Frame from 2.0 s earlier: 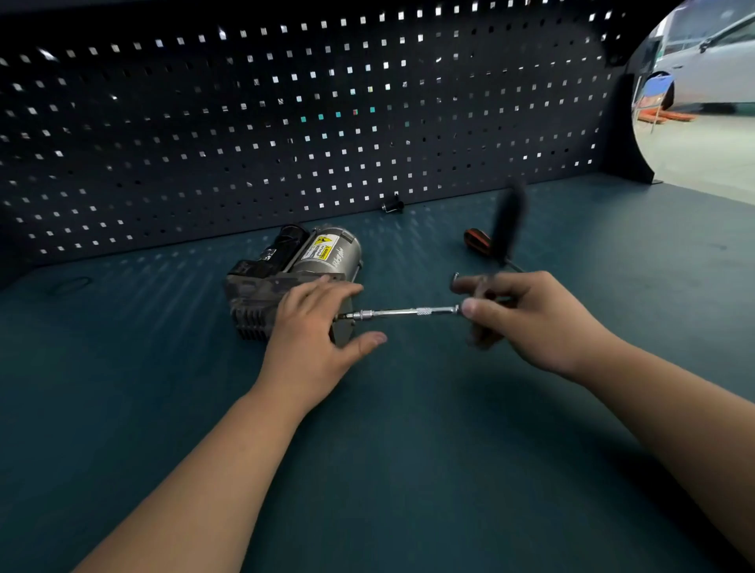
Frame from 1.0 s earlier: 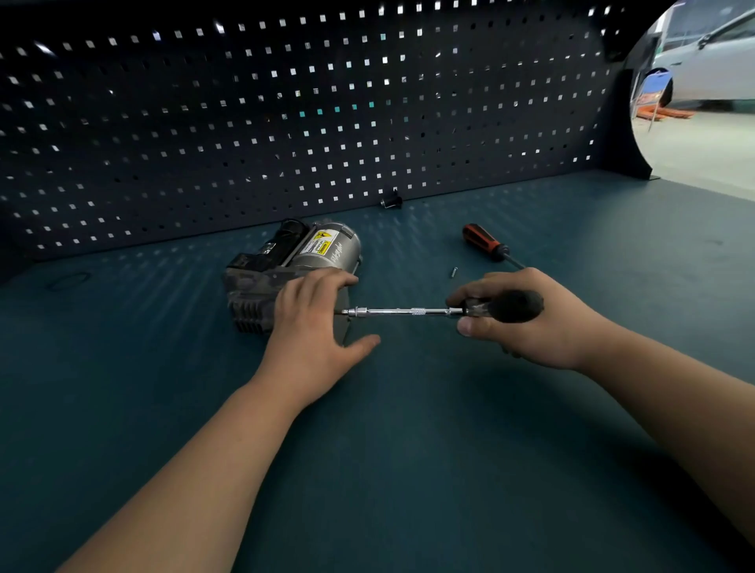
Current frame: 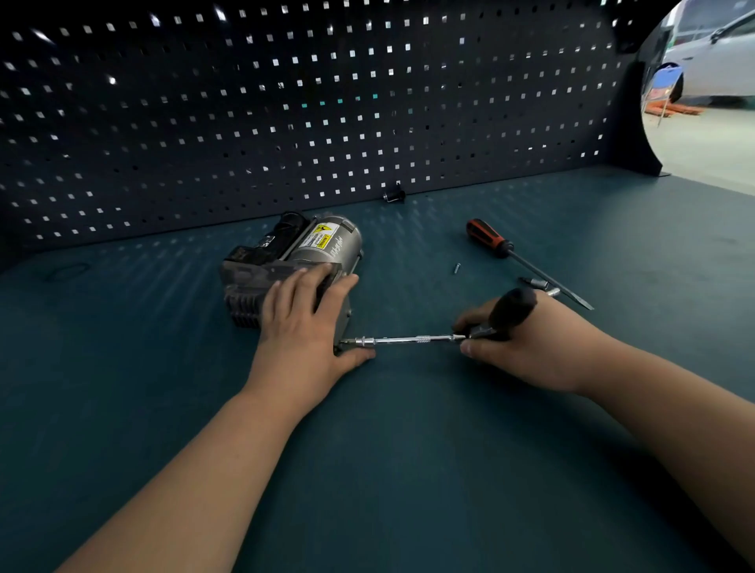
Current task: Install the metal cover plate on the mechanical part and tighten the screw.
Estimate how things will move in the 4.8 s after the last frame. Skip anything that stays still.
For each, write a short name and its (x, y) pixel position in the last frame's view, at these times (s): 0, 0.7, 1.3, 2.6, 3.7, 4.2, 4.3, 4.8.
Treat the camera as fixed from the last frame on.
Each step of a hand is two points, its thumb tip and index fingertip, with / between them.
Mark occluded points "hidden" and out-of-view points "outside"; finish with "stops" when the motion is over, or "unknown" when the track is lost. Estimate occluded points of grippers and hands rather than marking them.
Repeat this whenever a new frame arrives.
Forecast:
ratchet wrench with extension bar: (481, 333) (478, 338) (472, 329) (471, 344) (467, 328) stops
left hand: (367, 351)/(343, 276) (364, 353)/(349, 280) (365, 357)/(359, 303) (370, 348)/(361, 341) (371, 349)/(364, 341) (373, 351)/(363, 342) (372, 349)/(363, 343) (370, 358)/(363, 324)
right hand: (461, 343)/(449, 334) (462, 352)/(451, 339) (454, 323)/(465, 342) (460, 359)/(455, 343) (449, 322)/(453, 334) (450, 305)/(469, 354) (448, 318)/(449, 336) (450, 300)/(463, 349)

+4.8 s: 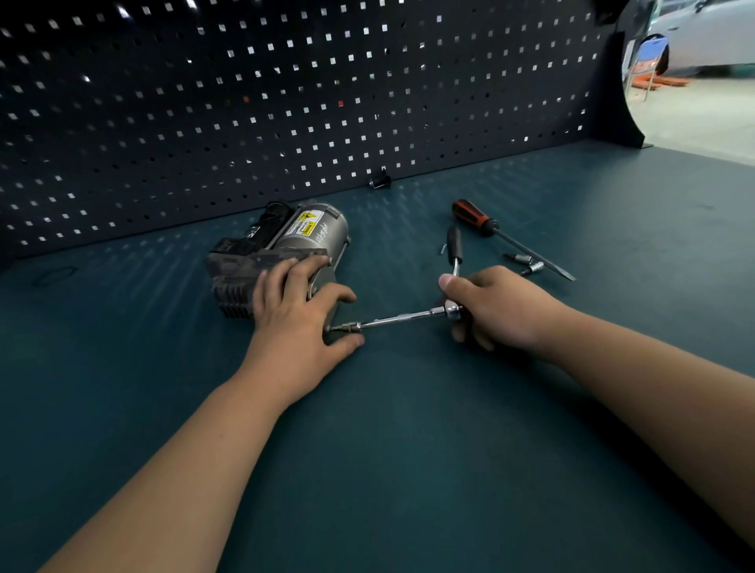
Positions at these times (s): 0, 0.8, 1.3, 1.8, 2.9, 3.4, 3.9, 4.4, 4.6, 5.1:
ratchet wrench with extension bar: (454, 305) (457, 324) (455, 322) (454, 317) (450, 313) (450, 323) (447, 326) (446, 324) (454, 306) (503, 284)
socket bit with brass-colored tip: (348, 327) (348, 329) (349, 330) (348, 328) (346, 328) (346, 326) (341, 328) (346, 327) (361, 319) (387, 295)
left hand: (360, 341)/(351, 308) (360, 337)/(354, 329) (362, 335)/(353, 330) (360, 337)/(353, 324) (357, 337)/(351, 327) (357, 331)/(349, 327) (359, 335)/(347, 331) (347, 341)/(337, 332) (354, 329)/(342, 320) (333, 329)/(305, 318)
right hand: (434, 279)/(449, 326) (440, 324)/(445, 321) (436, 293)/(443, 304) (432, 284)/(450, 315) (428, 305)/(446, 333) (435, 333)/(419, 320) (428, 340)/(407, 315) (439, 334)/(411, 313) (452, 321)/(425, 301) (488, 297)/(489, 289)

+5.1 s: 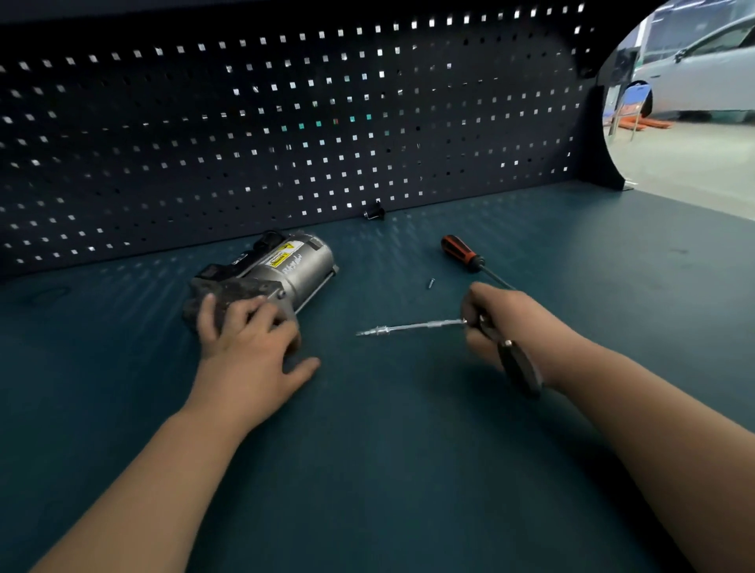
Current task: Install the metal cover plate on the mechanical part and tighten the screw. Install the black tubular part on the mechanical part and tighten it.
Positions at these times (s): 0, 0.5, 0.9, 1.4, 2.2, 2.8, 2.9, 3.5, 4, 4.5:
ratchet wrench with extension bar: (485, 325) (610, 270) (596, 272) (587, 268) (545, 291) (549, 296) (567, 285) (590, 264) (554, 272) (529, 299)
socket bit with brass-colored tip: (374, 331) (420, 315) (453, 304) (492, 291) stops
socket bit with dark tip: (505, 297) (505, 297) (493, 278) (477, 251) (455, 328) (472, 331) (476, 317) (495, 247) (458, 287) (433, 319)
small screw: (431, 284) (431, 284) (431, 284) (431, 284) (431, 284) (431, 284) (431, 284) (407, 268) (383, 252) hidden
left hand: (320, 362)/(294, 351) (418, 330)/(388, 351) (501, 286)/(494, 262) (477, 255)/(477, 263) (460, 322)/(463, 345) (484, 323)/(484, 328) (494, 291)/(488, 285) (429, 261)/(424, 266) (375, 247)/(389, 237) (304, 291)/(255, 259)
right hand: (471, 336)/(471, 329) (595, 255)/(591, 263) (567, 262)/(567, 272) (554, 263)/(559, 279) (499, 291)/(521, 314) (512, 300)/(532, 313) (531, 280)/(546, 296) (563, 254)/(566, 273) (522, 265)/(528, 290) (496, 291)/(515, 322)

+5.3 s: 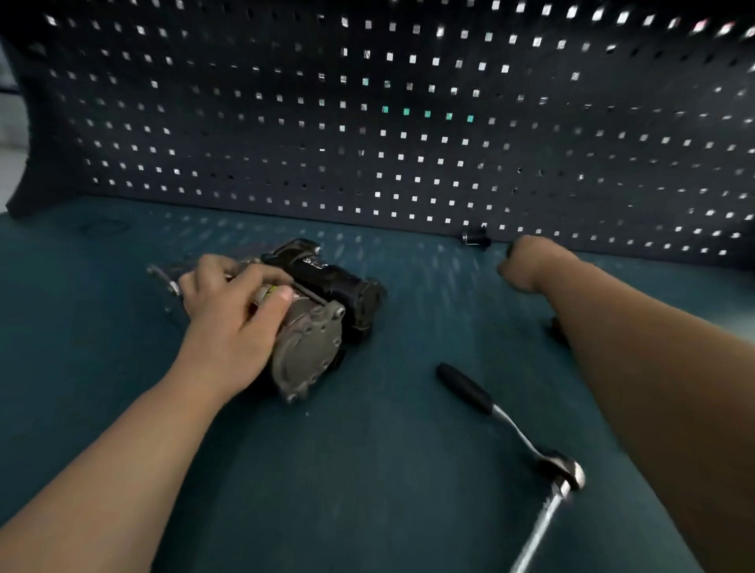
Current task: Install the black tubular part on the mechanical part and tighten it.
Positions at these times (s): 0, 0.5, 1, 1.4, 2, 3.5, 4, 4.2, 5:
metal air compressor with yellow label: (289, 310) (291, 298) (284, 295) (273, 297) (269, 311) (266, 378) (261, 385) (260, 386) (269, 380)
black tubular valve part: (477, 237) (474, 246) (425, 270) (386, 336) (388, 279) (373, 434) (393, 393) (398, 353) (363, 380)
left hand: (283, 289)/(292, 280) (271, 287)/(297, 281) (321, 299)/(294, 271) (280, 304)/(265, 273) (135, 219)/(124, 204) (299, 297)/(283, 227) (292, 292)/(274, 211) (292, 288)/(273, 213) (211, 250)/(253, 219)
right hand: (505, 264)/(514, 263) (475, 248)/(483, 242) (437, 255)/(432, 254) (331, 254)/(342, 302) (336, 344)/(393, 277) (465, 236)/(385, 286) (437, 215)/(365, 260) (422, 236)/(378, 267) (384, 280)/(366, 313)

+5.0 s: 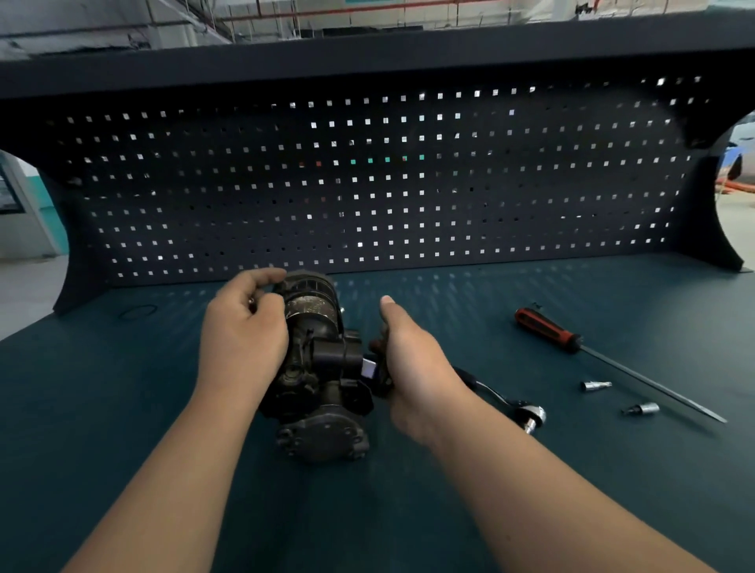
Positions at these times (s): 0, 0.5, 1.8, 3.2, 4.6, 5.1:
metal air compressor with yellow label: (316, 370) (317, 372) (317, 370) (331, 362) (334, 357) (339, 363)
black tubular valve part: (375, 369) (387, 370) (359, 355) (373, 349) (486, 374) (419, 337)
left hand: (266, 297)/(291, 273) (277, 300)/(292, 290) (280, 301)/(296, 295) (322, 289)/(312, 303) (500, 383)/(477, 413) (384, 287)/(382, 332)
right hand: (377, 296)/(369, 327) (361, 398)/(374, 361) (359, 385)/(362, 352) (406, 373)/(375, 348) (524, 340)/(514, 322) (411, 358)/(413, 337)

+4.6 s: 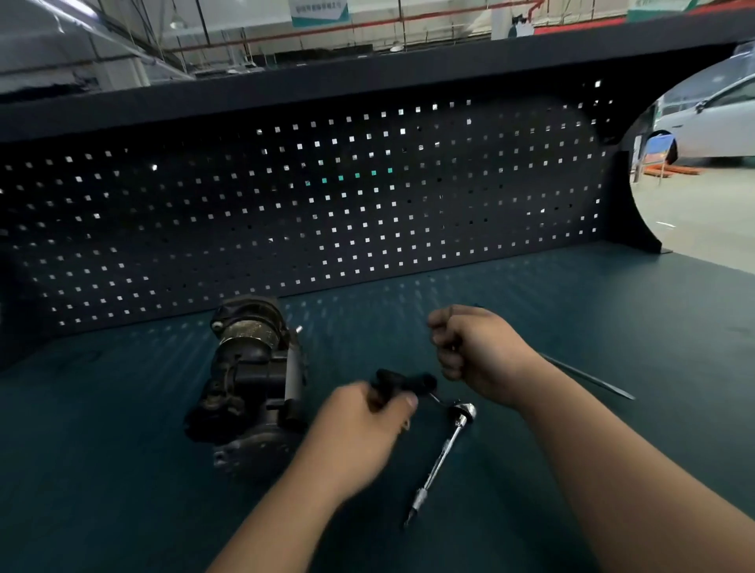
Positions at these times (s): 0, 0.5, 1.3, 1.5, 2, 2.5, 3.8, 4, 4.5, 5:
black tubular valve part: (403, 384) (323, 359) (319, 377) (313, 375) (303, 379) (285, 384) (279, 378) (301, 373) (305, 382) (298, 380)
left hand: (416, 391)/(398, 423) (277, 315)/(284, 359) (229, 325)/(234, 350) (230, 327)/(234, 353) (230, 327)/(237, 349) (274, 412)/(283, 348) (284, 426)/(280, 352) (283, 427)/(281, 351) (287, 420)/(281, 349) (287, 398)/(280, 349)
right hand: (442, 345)/(430, 330) (313, 381)/(320, 359) (310, 399)/(314, 366) (300, 402)/(305, 373) (310, 409)/(294, 360) (288, 371)/(276, 396) (272, 372)/(299, 398) (304, 356)/(319, 386) (310, 322)/(312, 414) (307, 327)/(309, 420)

